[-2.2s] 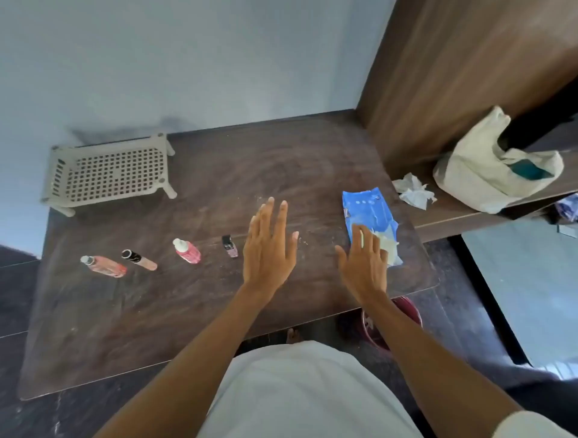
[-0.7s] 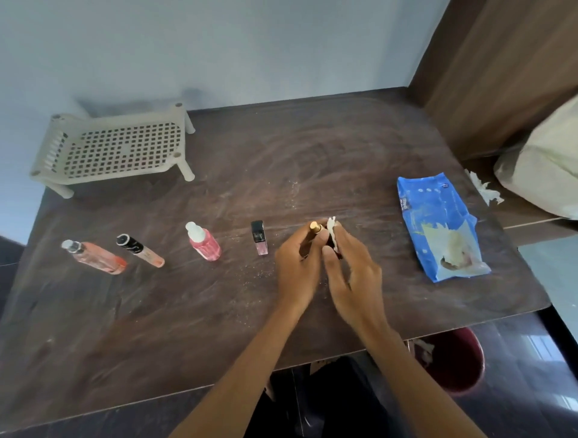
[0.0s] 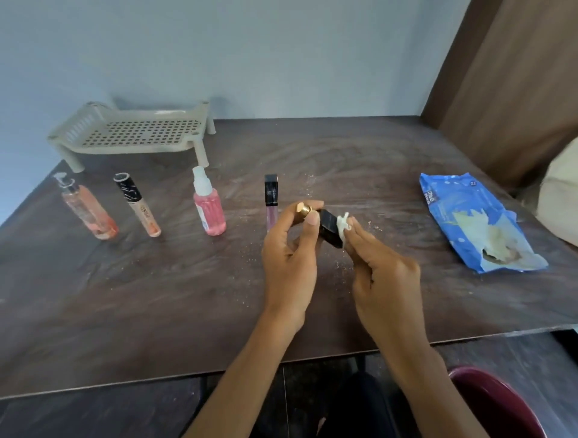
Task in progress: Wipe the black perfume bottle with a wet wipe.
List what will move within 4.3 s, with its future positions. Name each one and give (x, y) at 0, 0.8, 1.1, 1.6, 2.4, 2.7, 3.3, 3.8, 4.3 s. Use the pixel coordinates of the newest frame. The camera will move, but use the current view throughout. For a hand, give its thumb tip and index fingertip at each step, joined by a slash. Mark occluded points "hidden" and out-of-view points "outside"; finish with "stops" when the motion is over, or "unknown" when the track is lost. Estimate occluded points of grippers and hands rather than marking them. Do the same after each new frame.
black perfume bottle with gold nozzle: (323, 225) (311, 251) (312, 260) (321, 265) (330, 263) (325, 261) (334, 263) (343, 268) (332, 265)
white wet wipe: (343, 225) (319, 237) (320, 247) (329, 248) (339, 274) (341, 261) (341, 280) (360, 277) (344, 261)
left hand: (314, 213)/(327, 207) (305, 227)/(316, 220) (310, 236)/(318, 226) (322, 239)/(328, 225) (335, 242)/(335, 226) (334, 241)/(337, 227) (341, 244)/(343, 229) (337, 257)/(326, 217) (330, 259)/(335, 233)
right hand: (353, 251)/(348, 221) (326, 255)/(324, 235) (326, 255)/(320, 242) (336, 254)/(332, 243) (348, 272)/(338, 276) (347, 261)/(338, 252) (348, 278)/(339, 272) (369, 275)/(368, 263) (351, 264)/(348, 249)

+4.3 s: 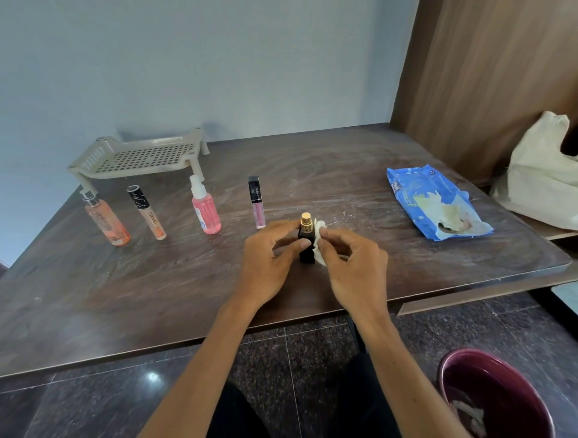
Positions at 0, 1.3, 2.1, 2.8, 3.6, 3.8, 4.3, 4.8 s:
black perfume bottle with gold nozzle: (306, 241) (289, 246) (299, 249) (292, 246) stops
white wet wipe: (319, 240) (289, 231) (313, 249) (292, 233) (312, 247) (297, 232) (308, 250) (312, 253)
left hand: (306, 238)/(307, 216) (290, 246)/(287, 234) (298, 244)/(296, 236) (291, 245)/(291, 232) (298, 245)/(296, 233) (294, 246)/(296, 233) (302, 244)/(297, 231) (293, 246)/(292, 228)
right hand: (322, 239)/(319, 228) (301, 233)/(292, 224) (319, 252)/(311, 244) (304, 237)/(296, 226) (317, 250)/(311, 242) (306, 239)/(301, 226) (311, 255)/(306, 244) (315, 252)/(312, 240)

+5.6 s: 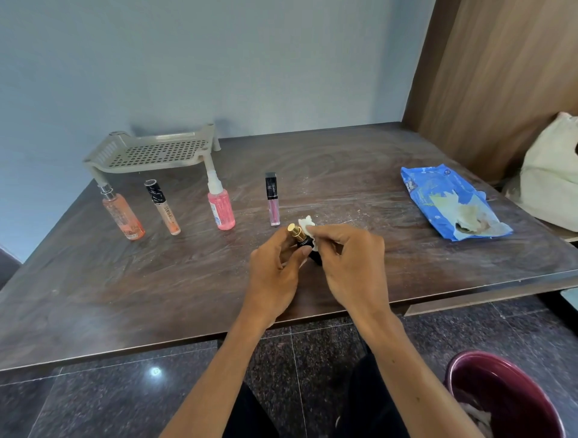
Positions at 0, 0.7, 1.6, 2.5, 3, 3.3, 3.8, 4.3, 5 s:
white wet wipe: (307, 228) (324, 242) (320, 237) (310, 227) (317, 234) (311, 229) (313, 228) (315, 228) (324, 239)
right hand: (320, 234)/(311, 223) (333, 247)/(324, 236) (331, 243)/(320, 233) (322, 237)/(311, 226) (327, 242)/(316, 230) (322, 237)/(308, 229) (323, 236)/(308, 235) (325, 237)/(310, 237) (334, 246)/(320, 242)

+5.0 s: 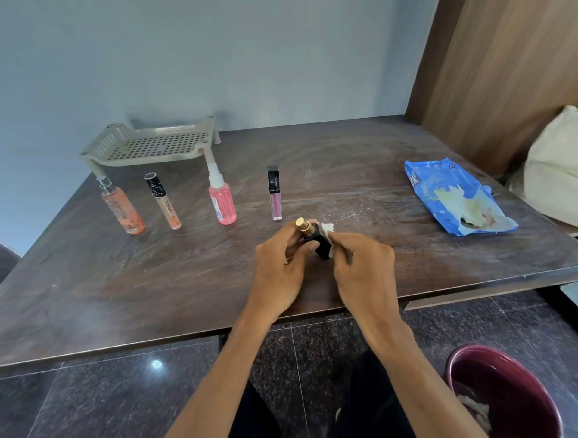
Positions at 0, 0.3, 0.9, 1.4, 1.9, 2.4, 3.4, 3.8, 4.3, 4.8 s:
white wet wipe: (328, 234) (327, 231) (341, 234) (319, 229) (312, 223) (312, 224) (320, 229) (315, 225) (308, 220) (310, 221)
left hand: (315, 240)/(317, 224) (320, 241)/(319, 216) (313, 239)/(307, 212) (316, 244)/(311, 230) stops
right hand: (338, 241)/(324, 237) (337, 236)/(328, 224) (348, 236)/(343, 224) (330, 234)/(322, 222) (325, 230)/(315, 217) (325, 232)/(315, 221) (332, 235)/(320, 227) (327, 230)/(315, 218) (325, 226)/(311, 216) (325, 228)/(310, 216)

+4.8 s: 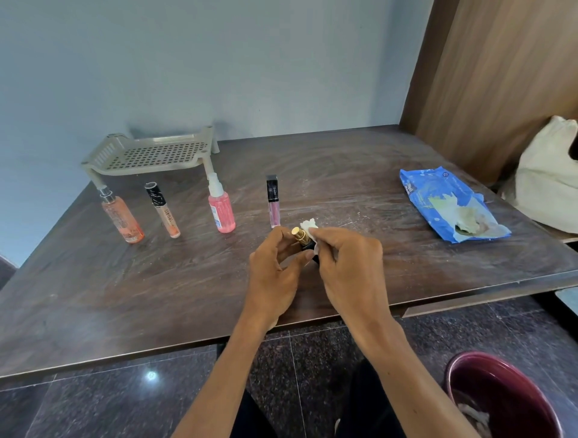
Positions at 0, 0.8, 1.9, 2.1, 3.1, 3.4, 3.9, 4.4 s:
white wet wipe: (309, 229) (325, 248) (309, 232) (334, 244) stops
left hand: (313, 252)/(307, 238) (315, 242)/(309, 230) (310, 256)/(307, 240) (313, 254)/(308, 235) (304, 250)/(300, 231) (301, 244)/(295, 228) (297, 243)/(291, 229) (295, 244)/(289, 230)
right hand: (323, 236)/(309, 224) (332, 254)/(325, 244) (318, 239)/(307, 231) (344, 249)/(333, 251) (339, 249)/(328, 242) (336, 246)/(334, 233) stops

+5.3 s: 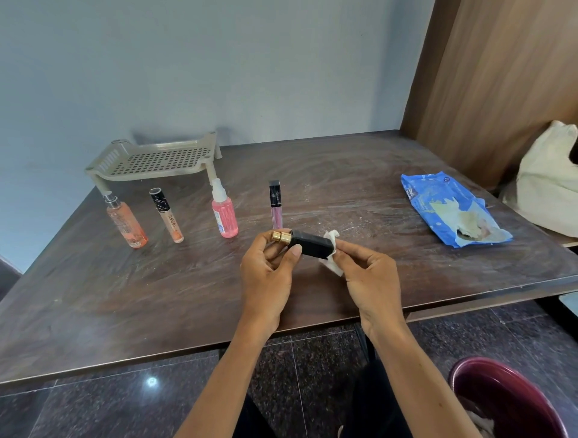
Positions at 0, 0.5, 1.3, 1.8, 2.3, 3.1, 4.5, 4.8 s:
white wet wipe: (332, 252) (333, 251) (338, 244) (339, 246) (333, 238) (312, 240) (322, 232) (318, 240)
left hand: (298, 249)/(293, 234) (298, 248)/(292, 235) (300, 248)/(293, 235) (302, 250)/(295, 234) (306, 244)/(295, 216) (306, 250)/(298, 225) (315, 252)/(311, 227) (312, 250)/(308, 225)
right hand: (336, 248)/(336, 239) (336, 249)/(334, 239) (344, 242)/(341, 231) (343, 244)/(340, 234) (342, 240)/(336, 227) (314, 246)/(310, 235) (324, 250)/(322, 236) (318, 261)/(317, 242)

